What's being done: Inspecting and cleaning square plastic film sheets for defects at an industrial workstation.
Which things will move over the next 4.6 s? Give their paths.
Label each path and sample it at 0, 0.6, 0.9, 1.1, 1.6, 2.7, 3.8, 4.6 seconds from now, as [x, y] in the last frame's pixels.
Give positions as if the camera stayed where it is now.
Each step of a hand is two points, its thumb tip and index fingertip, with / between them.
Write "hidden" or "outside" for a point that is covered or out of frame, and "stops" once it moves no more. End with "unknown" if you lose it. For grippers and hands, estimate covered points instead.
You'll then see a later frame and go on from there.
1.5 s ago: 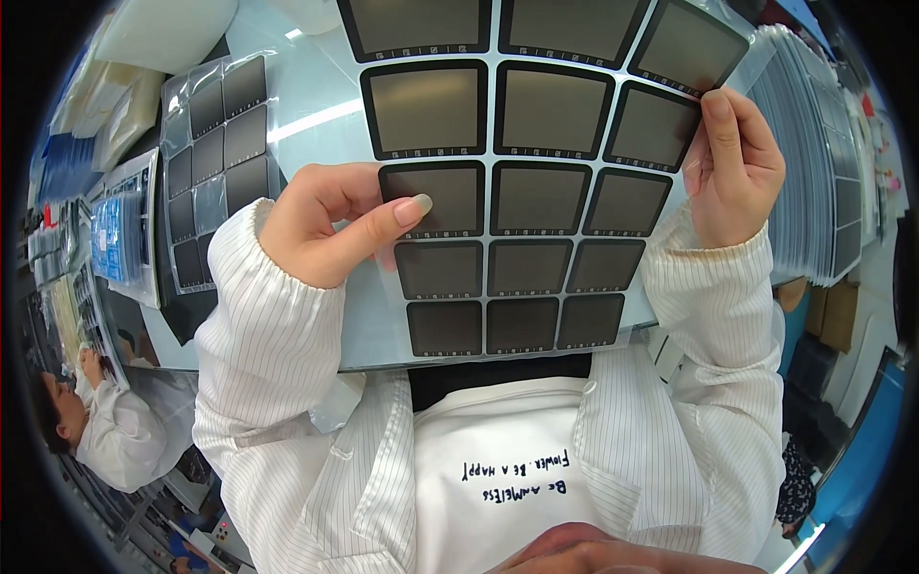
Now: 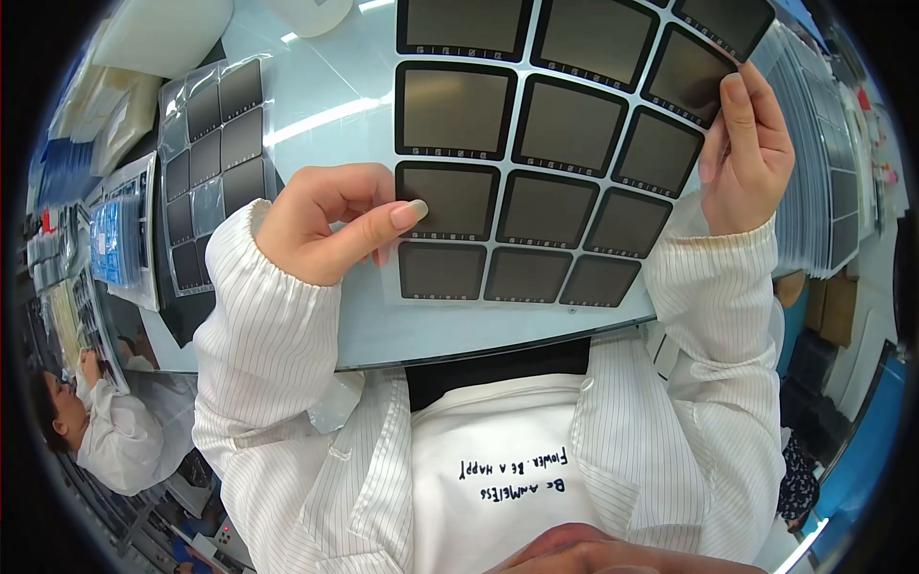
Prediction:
clear film sheet with a grid of dark, black-bordered panels: [570, 125] [572, 128] [572, 128] [570, 128] [568, 129] [566, 128] [548, 81] [554, 52]
right hand: [738, 96]/[726, 57] [743, 95]/[734, 59] [743, 95]/[732, 60] [742, 96]/[730, 60] [739, 95]/[728, 59] [737, 96]/[725, 59] [724, 47]/[701, 28] outside

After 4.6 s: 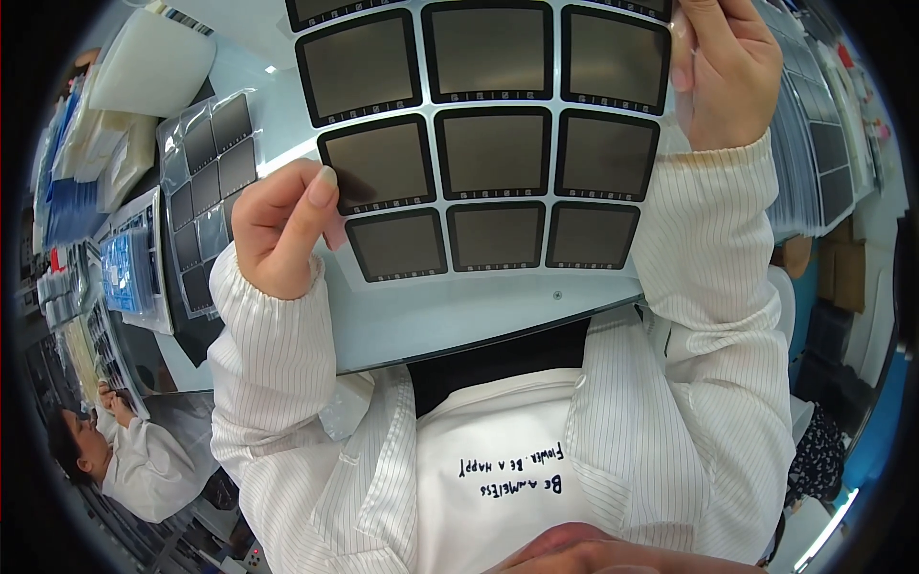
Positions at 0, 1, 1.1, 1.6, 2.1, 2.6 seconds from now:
clear film sheet with a grid of dark, black-bordered panels: [488, 52] [529, 40] [533, 38] [573, 3] [569, 6] [579, 27]
left hand: [324, 176]/[335, 209] [375, 232]/[356, 245] [376, 229]/[358, 245] [367, 210]/[364, 223] [363, 210]/[359, 231] [347, 205]/[345, 228]

